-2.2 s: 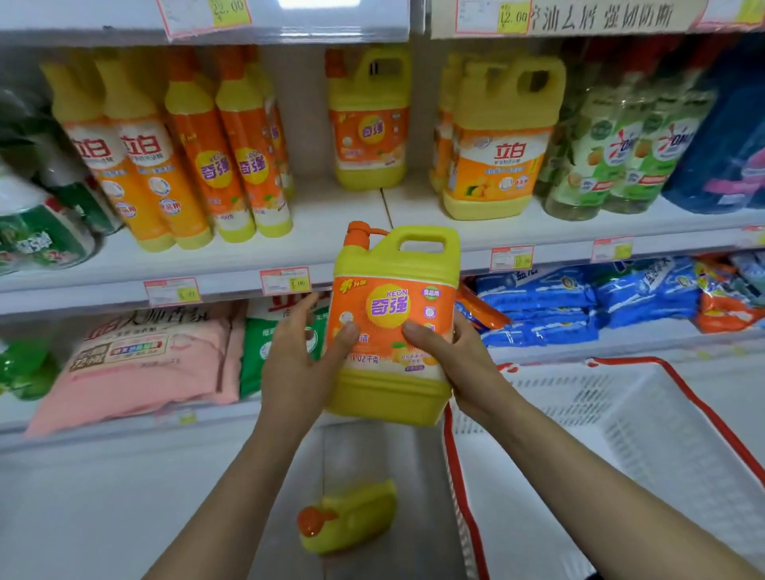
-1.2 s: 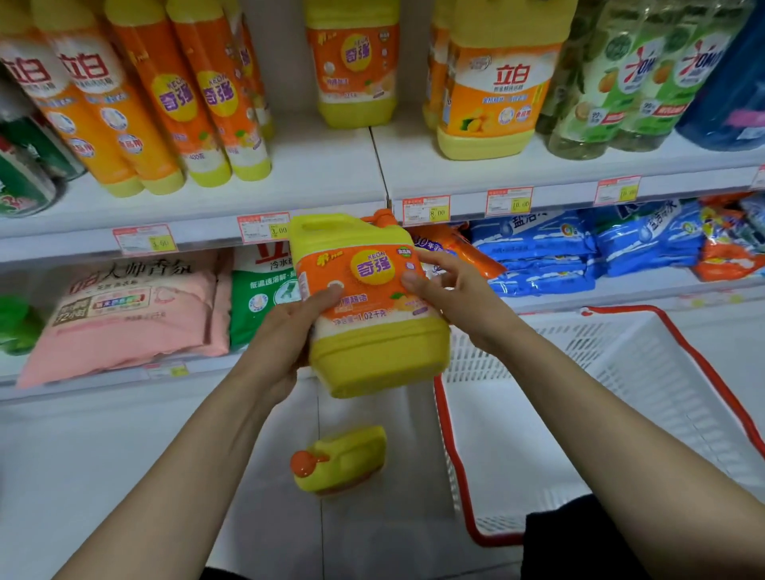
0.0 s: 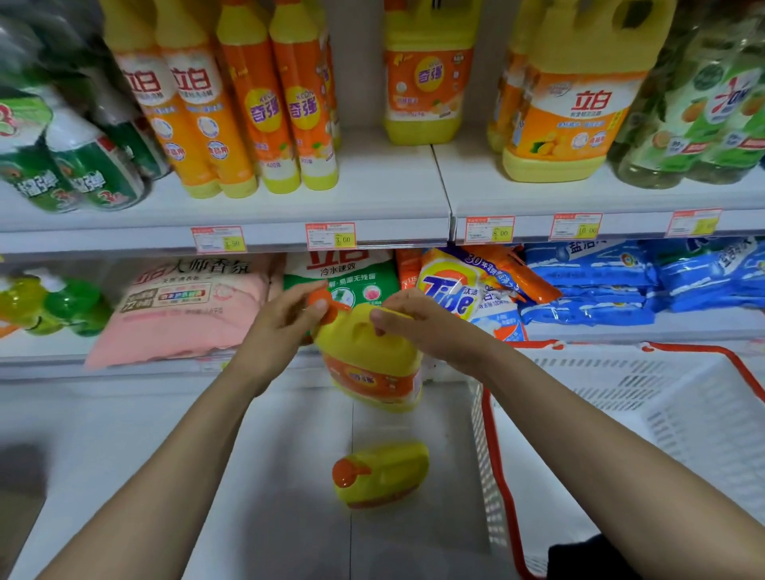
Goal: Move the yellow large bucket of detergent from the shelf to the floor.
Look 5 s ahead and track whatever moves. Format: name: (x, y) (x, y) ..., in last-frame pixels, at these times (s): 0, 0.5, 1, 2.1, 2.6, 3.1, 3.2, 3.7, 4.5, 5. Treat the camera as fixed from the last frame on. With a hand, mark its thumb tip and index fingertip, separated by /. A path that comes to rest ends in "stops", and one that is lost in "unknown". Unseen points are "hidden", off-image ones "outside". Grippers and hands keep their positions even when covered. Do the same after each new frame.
large yellow detergent jug with orange pump: (368, 353) (368, 417) (377, 424) hidden (379, 421) stops
large yellow detergent jug with orange pump: (428, 69) (428, 69) (428, 69) (417, 70) (423, 79) (441, 274) (455, 286) (476, 264) (446, 308) (469, 311)
left hand: (322, 302)/(330, 283) (344, 411)/(336, 404) (360, 404)/(352, 396) (377, 231)/(374, 193) (369, 206)/(350, 169) (423, 296)/(410, 294) (429, 292)/(412, 288) (484, 332)/(441, 259) (443, 328)/(410, 300) (420, 311)/(405, 280)
right hand: (371, 310)/(377, 339) (377, 394)/(393, 405) (387, 404)/(389, 403) (401, 90)/(437, 91) (428, 79)/(437, 120) (462, 272)/(446, 259) (474, 283)/(460, 269) (499, 262)/(472, 265) (475, 245)/(462, 236) (461, 250)/(455, 266)

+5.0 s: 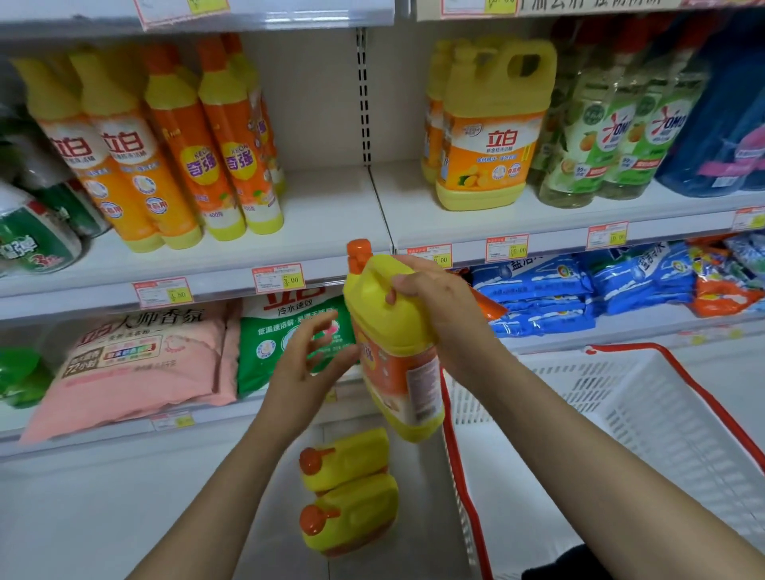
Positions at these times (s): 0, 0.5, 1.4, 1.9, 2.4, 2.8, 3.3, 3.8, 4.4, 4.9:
large yellow detergent jug with orange pump: (347, 458) (347, 458) (347, 458) (347, 458) (347, 458) (347, 458) (339, 442) (323, 280) (364, 158) (352, 131)
large yellow detergent jug with orange pump: (394, 344) (368, 289) (354, 132) (350, 125) (349, 113) (349, 113) (349, 113) (349, 113) (349, 113) hidden
left hand: (362, 345)/(348, 316) (364, 336)/(327, 279) (343, 158)/(316, 128) (340, 129)/(314, 119) (329, 179)/(330, 167) (326, 419)/(328, 408) (317, 459)/(306, 422) (325, 331)/(293, 279) (357, 184)/(333, 146) (349, 135)/(321, 125)
right hand: (387, 286)/(385, 301) (403, 229)/(389, 231) (373, 139)/(398, 73) (363, 145)/(395, 88) (370, 158)/(390, 130) (354, 421)/(356, 406) (344, 419)/(357, 413) (361, 317)/(366, 213) (382, 185)/(406, 136) (370, 147)/(393, 121)

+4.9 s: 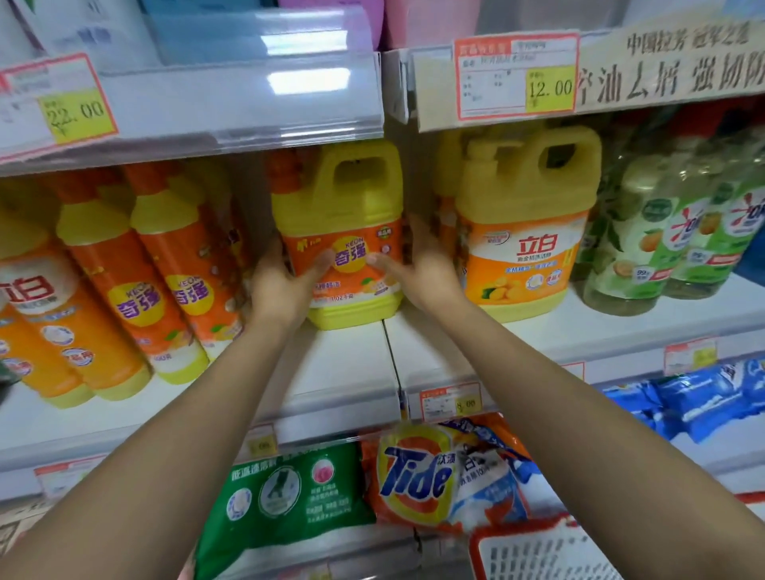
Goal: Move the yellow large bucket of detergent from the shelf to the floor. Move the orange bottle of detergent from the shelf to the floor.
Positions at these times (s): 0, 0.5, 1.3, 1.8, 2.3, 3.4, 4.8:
large yellow detergent jug with orange pump: (343, 237) (334, 214) stops
large yellow detergent jug with orange pump: hidden hidden outside (348, 491) (354, 278) (350, 252) (360, 245)
slim orange detergent bottle: (129, 287) (129, 287) (129, 287) (129, 287) (129, 287) (129, 287) (79, 342)
slim orange detergent bottle: (189, 275) (189, 275) (189, 275) (189, 275) (189, 275) (189, 275) (212, 322)
left hand: (336, 248)/(304, 231) (265, 466)/(277, 450) outside outside/(276, 488) (327, 337)/(289, 265) (238, 328)/(225, 298) (112, 376)/(53, 322)
right hand: (366, 256)/(393, 220) (325, 486)/(327, 440) outside (385, 469)/(371, 437) (398, 286)/(416, 220) (347, 284)/(411, 221) (206, 365)/(232, 308)

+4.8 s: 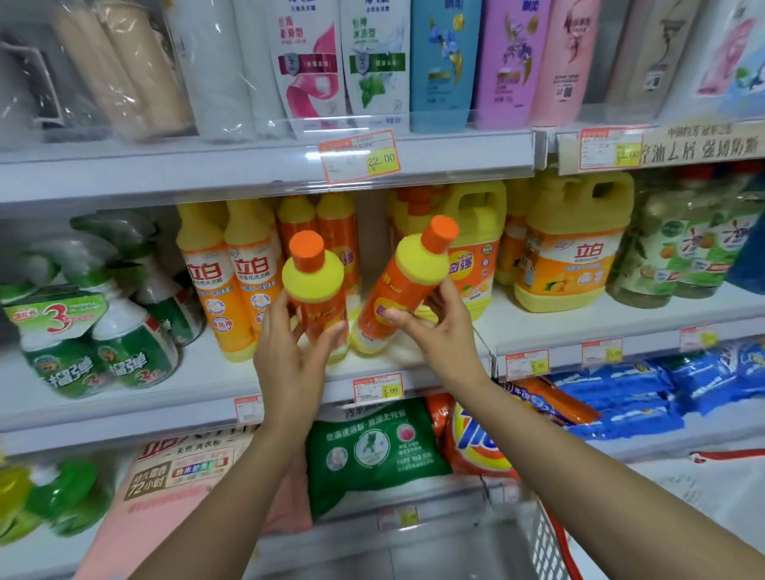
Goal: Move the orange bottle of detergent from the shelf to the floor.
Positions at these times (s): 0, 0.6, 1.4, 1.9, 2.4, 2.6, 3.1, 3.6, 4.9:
slim orange detergent bottle: (318, 297) outside outside outside outside outside outside outside outside
slim orange detergent bottle: (400, 287) (386, 558) outside (431, 495) (429, 484) (441, 473) (432, 471) (438, 498) outside
left hand: (342, 318)/(298, 284) outside/(329, 575) outside outside/(394, 522) (432, 570)/(401, 508) (390, 505)/(390, 491) (389, 555)/(357, 488) (408, 576)/(384, 518) outside
right hand: (389, 317)/(409, 280) outside/(393, 538) outside (423, 490)/(429, 463) (440, 434)/(440, 428) (457, 424)/(458, 416) (475, 417)/(465, 408) (494, 408)/(476, 388) outside

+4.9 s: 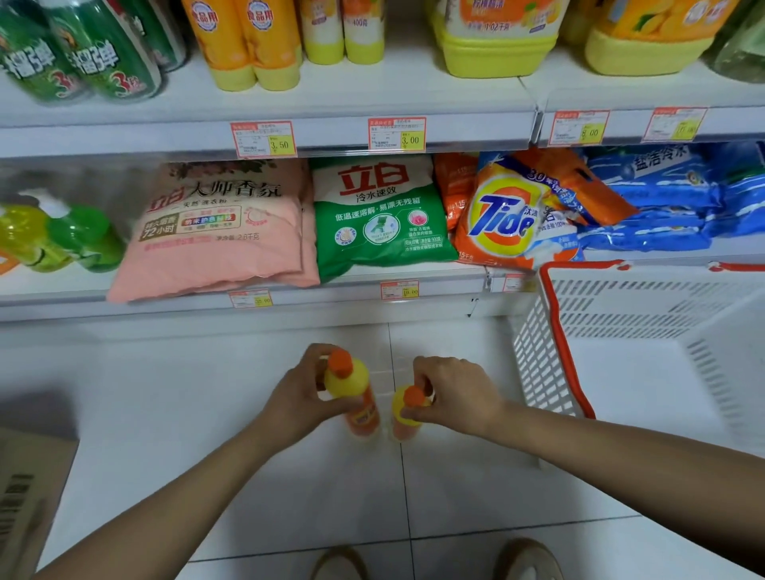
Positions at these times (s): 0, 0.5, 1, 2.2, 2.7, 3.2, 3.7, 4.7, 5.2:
slim orange detergent bottle: (353, 395) (375, 289) (417, 235) (417, 219) (372, 274) (347, 368) (381, 423) stops
slim orange detergent bottle: (408, 414) (415, 408) (415, 408) (415, 408) (415, 408) (412, 406) (422, 413) (434, 425) (434, 425)
slim orange detergent bottle: (363, 26) (363, 26) (363, 26) (363, 26) (363, 26) (363, 26) (363, 26) (363, 26) outside
left hand: (361, 404)/(346, 360) (377, 257)/(342, 196) (415, 307)/(389, 275) (393, 296)/(360, 249) (385, 222)/(370, 194) (366, 363)/(357, 343) (394, 428)/(392, 407) (355, 178)/(352, 109) (323, 127)/(320, 109)
right hand: (401, 410)/(423, 387) (367, 209)/(352, 205) (508, 116)/(489, 152) (483, 138)/(470, 127) (335, 268)/(360, 219) (413, 425)/(399, 374) (418, 418)/(402, 393) (417, 121)/(413, 112) outside

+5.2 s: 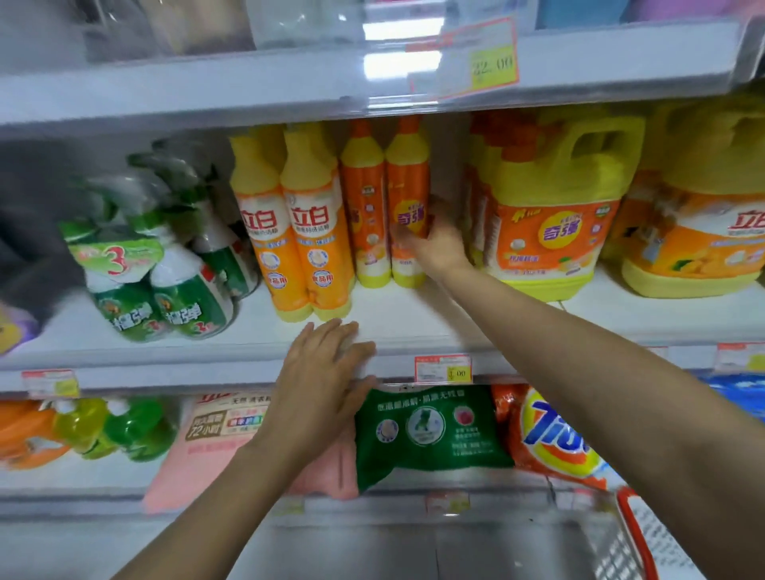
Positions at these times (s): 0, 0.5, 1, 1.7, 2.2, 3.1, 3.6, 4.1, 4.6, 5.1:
slim orange detergent bottle: (366, 206) (366, 206) (364, 199) (392, 206) (397, 217) (388, 579) outside outside stops
slim orange detergent bottle: (408, 203) (434, 221) (428, 219) (442, 226) (455, 227) (479, 556) (515, 567) (539, 543) outside (536, 576)
left hand: (371, 374)/(368, 348) (394, 260)/(368, 220) (376, 243)/(365, 226) (406, 241)/(373, 224) (422, 232)/(382, 214) outside/(379, 566) outside outside/(447, 540) outside outside/(463, 502)
right hand: (388, 226)/(414, 209) (422, 224)/(433, 219) (425, 212)/(413, 223) (437, 228)/(430, 215) (447, 224)/(437, 212) (461, 549)/(466, 514) (487, 570)/(498, 526) (489, 502)/(515, 472) (528, 490)/(515, 464) (520, 522)/(511, 447)

